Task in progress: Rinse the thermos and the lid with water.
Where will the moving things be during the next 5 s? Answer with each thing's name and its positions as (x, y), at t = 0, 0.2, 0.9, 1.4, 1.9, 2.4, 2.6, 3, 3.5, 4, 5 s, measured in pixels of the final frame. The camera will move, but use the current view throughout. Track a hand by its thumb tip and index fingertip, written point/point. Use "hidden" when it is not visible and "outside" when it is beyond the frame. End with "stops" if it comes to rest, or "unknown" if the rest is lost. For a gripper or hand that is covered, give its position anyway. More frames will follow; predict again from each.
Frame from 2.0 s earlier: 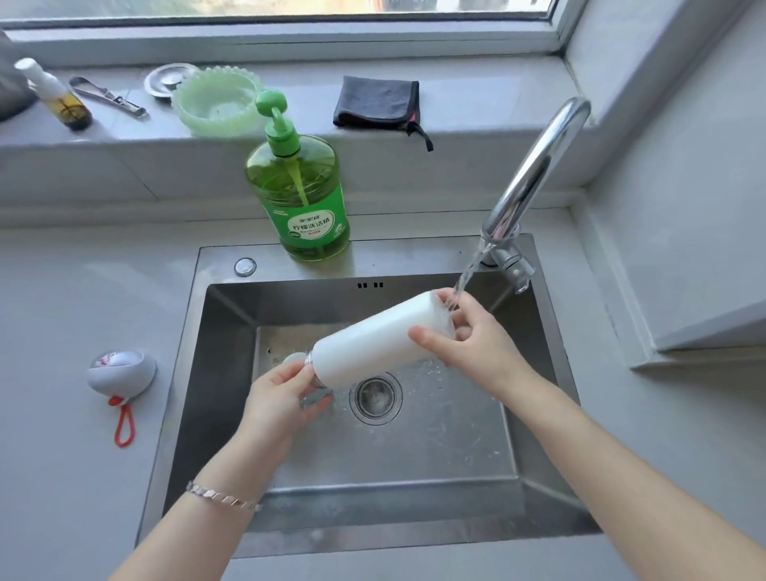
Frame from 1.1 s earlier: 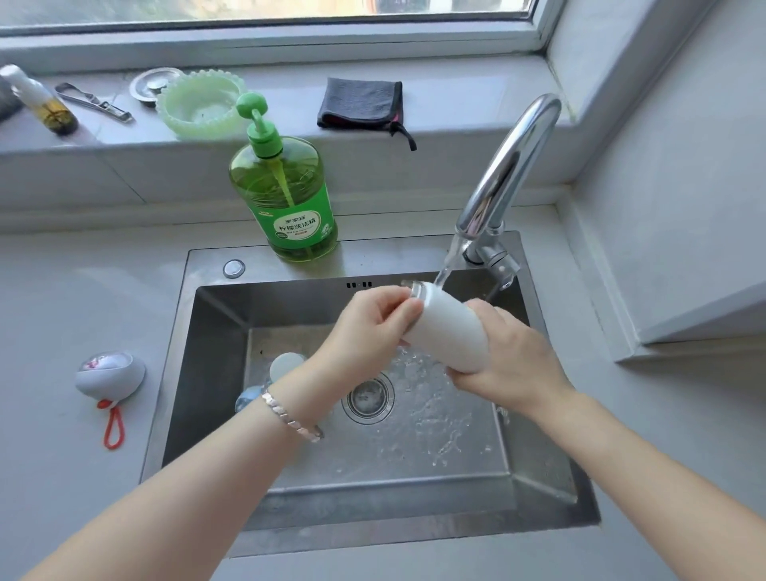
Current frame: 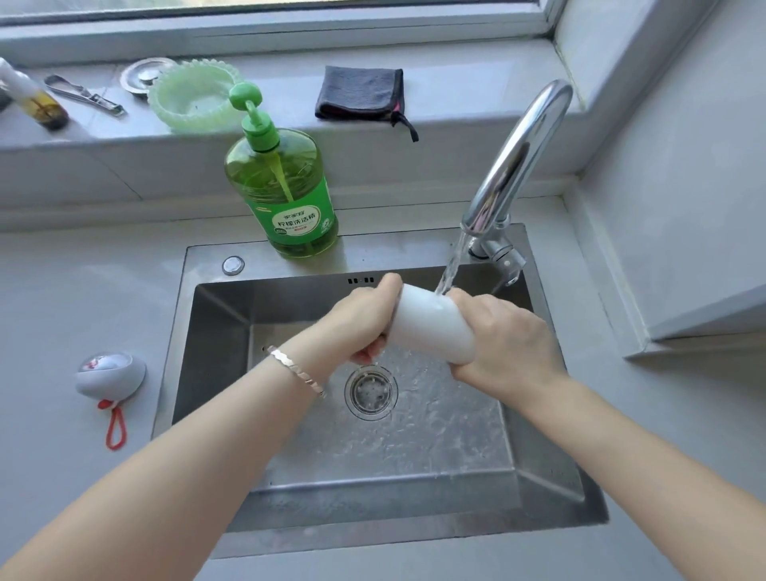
tall white thermos: (437, 326) (405, 311) (428, 352) (424, 361) (468, 383) (515, 422) (518, 428) (424, 379) (424, 364) (432, 346) (433, 396)
left hand: (391, 277)/(391, 319) (343, 276)/(353, 308) (419, 307)/(395, 299) (364, 376)/(358, 354) (314, 432)/(318, 424) (317, 443)/(321, 434) (320, 437)/(324, 428) (319, 419)/(323, 412) (403, 373)/(374, 326) (448, 340)/(399, 285) (321, 358)/(361, 356)
right hand: (456, 365)/(452, 307) (400, 351)/(410, 283) (404, 391)/(423, 310) (399, 391)/(421, 332) (461, 412)/(471, 357) (500, 435)/(512, 396) (507, 445)/(516, 402) (402, 400)/(429, 351) (402, 395)/(430, 345) (427, 367)/(445, 334) (496, 359)/(494, 336)

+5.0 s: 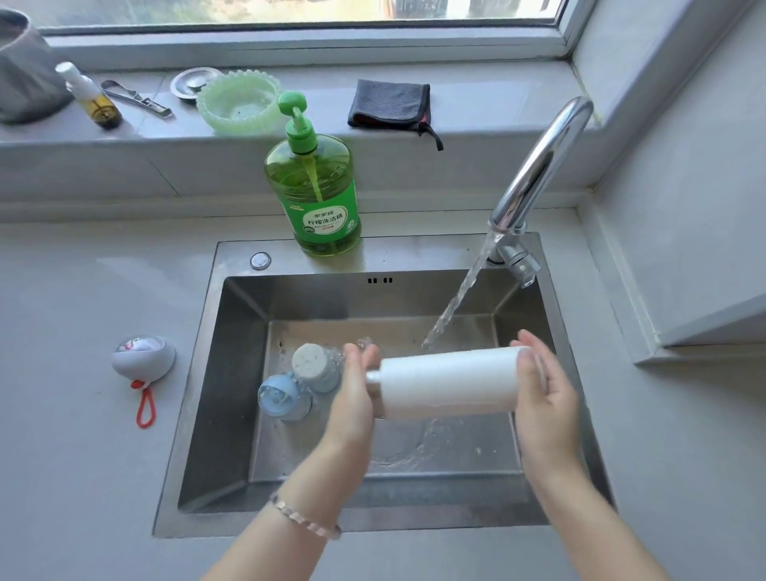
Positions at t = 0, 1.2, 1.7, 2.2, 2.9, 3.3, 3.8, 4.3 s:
tall white thermos: (455, 382) (449, 391) (449, 343) (447, 332) (505, 431) (530, 474) (367, 470) (97, 454)
left hand: (351, 343)/(385, 345) (428, 365)/(407, 358) (466, 357)/(438, 302) (375, 370)/(363, 341) (315, 427)/(320, 414) (297, 469)/(302, 456) (268, 476)/(258, 449) (126, 460)/(49, 447)
right hand: (516, 348)/(513, 328) (456, 419)/(480, 380) (423, 375)/(451, 334) (422, 366)/(450, 330) (490, 457)/(487, 405) (491, 491)/(509, 453) (326, 503)/(330, 457) (255, 497)/(255, 449)

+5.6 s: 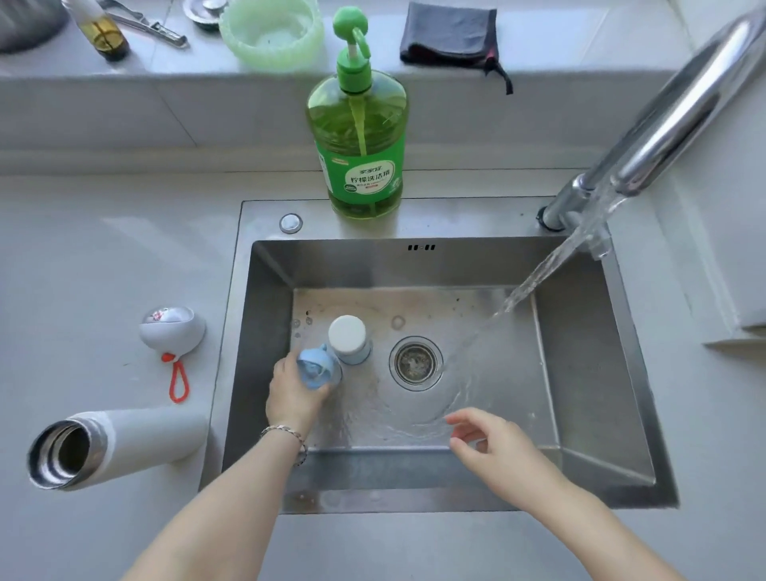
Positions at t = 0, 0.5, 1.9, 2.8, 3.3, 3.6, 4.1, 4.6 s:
blue domed lid with loop: (316, 367) (330, 367) (473, 308) (492, 314) (527, 299) (485, 302) (546, 296) (498, 288)
left hand: (331, 382)/(306, 355) (353, 393)/(319, 348) (477, 299)/(468, 289) (478, 270)/(496, 305) (506, 267)/(534, 308) (459, 266)/(490, 309) (559, 325)/(543, 256) (485, 269)/(485, 261)
right hand: (448, 438)/(437, 422) (445, 417)/(433, 400) (507, 307)/(498, 291) (531, 286)/(509, 273) (561, 284)/(546, 271) (518, 277)/(505, 284) (528, 323)/(563, 264) (496, 282)/(498, 282)

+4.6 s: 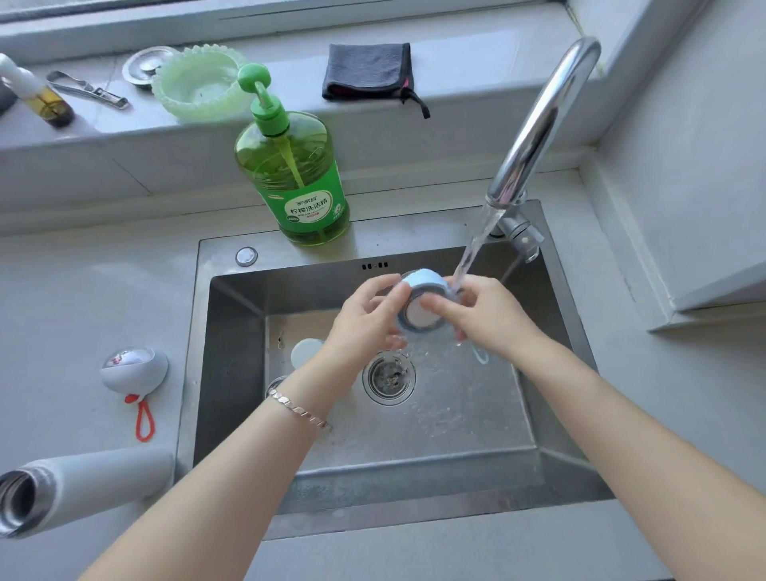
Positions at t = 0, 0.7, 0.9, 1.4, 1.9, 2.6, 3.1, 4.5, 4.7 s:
blue domed lid with loop: (425, 301) (453, 348) (446, 364) (305, 488) (119, 548) (120, 540) stops
short patterned thermos: (279, 388) (279, 388) (279, 388) (279, 388) (279, 388) (286, 398) (292, 401) (397, 328) (397, 327)
left hand: (406, 285)/(408, 277) (413, 349)/(430, 326) (361, 383)/(369, 360) (338, 500)/(294, 431) (153, 553)/(107, 526) (285, 417)/(266, 385) (297, 411)/(283, 397) (368, 332)/(382, 317) (368, 331)/(384, 319)
right hand: (417, 296)/(423, 295) (448, 333)/(457, 319) (427, 399)/(449, 324) (301, 536)/(288, 463) (275, 530)/(257, 503) (364, 454)/(357, 438) (406, 454)/(399, 439) (410, 309)/(424, 278) (410, 306)/(420, 281)

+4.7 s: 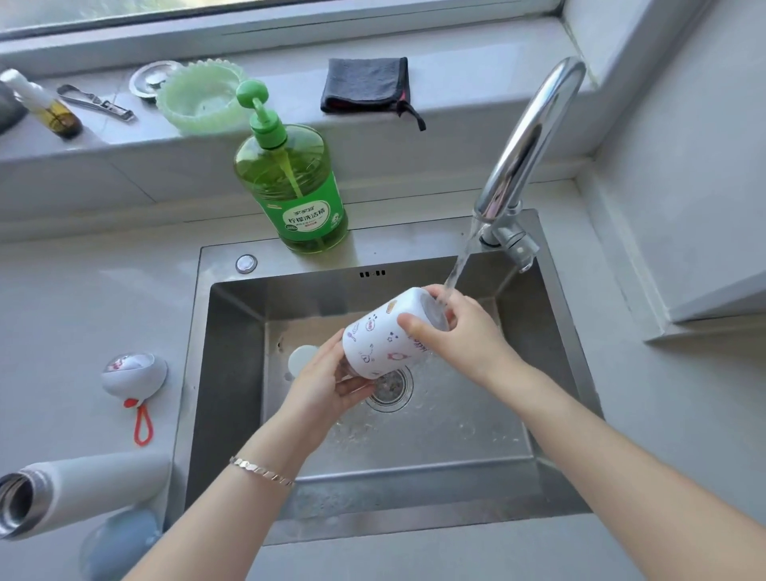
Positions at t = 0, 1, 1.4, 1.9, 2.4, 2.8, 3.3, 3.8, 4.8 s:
short patterned thermos: (391, 335) (401, 320) (461, 318) (447, 338) (480, 374) (519, 393) (445, 358) (437, 350) (449, 374)
left hand: (361, 339)/(376, 328) (355, 307)/(366, 334) (464, 309)/(438, 294) (383, 334)/(373, 309) (351, 396)/(354, 386) (361, 402)/(366, 396) (351, 403)/(355, 395) (435, 362)/(396, 316) (358, 336)/(401, 340)
right hand: (400, 317)/(412, 291) (421, 276)/(431, 295) (475, 335)/(480, 295) (421, 377)/(443, 315) (457, 398)/(471, 362) (494, 421)/(511, 387) (422, 401)/(441, 340) (412, 393)/(436, 333) (479, 345)/(477, 317)

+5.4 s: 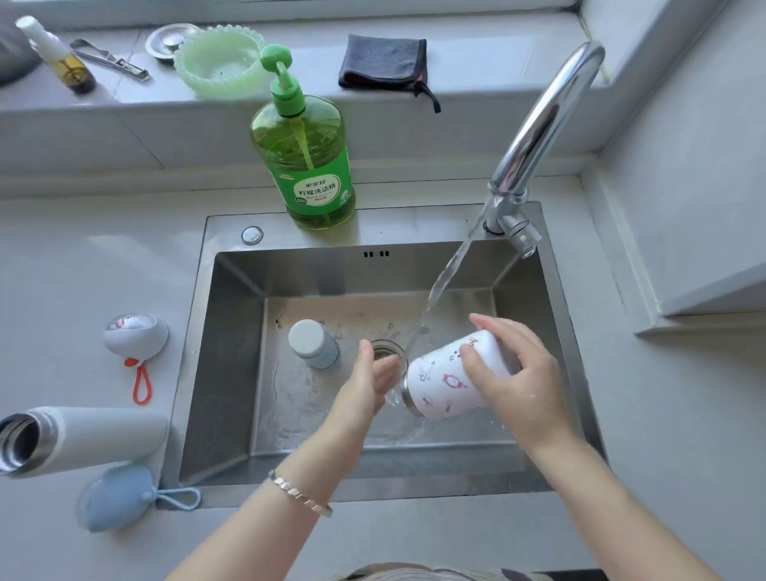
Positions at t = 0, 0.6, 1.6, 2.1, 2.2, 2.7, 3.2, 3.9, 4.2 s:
short patterned thermos: (455, 376) (471, 381) (443, 317) (465, 351) (483, 377) (520, 433) (393, 434) outside (27, 379)
left hand: (369, 340)/(402, 356) (441, 362)/(439, 374) (364, 365)/(368, 350) (333, 385)/(340, 375) (326, 394)/(333, 384) (318, 451)/(326, 442) (299, 456)/(286, 423) outside (60, 388)/(4, 360)
right hand: (463, 348)/(463, 318) (484, 358)/(489, 344) (418, 345)/(447, 299) (453, 378)/(467, 335) (477, 410)/(482, 365) (507, 458)/(520, 415) (383, 472)/(394, 434) (227, 435)/(211, 403) (232, 430)/(216, 409)

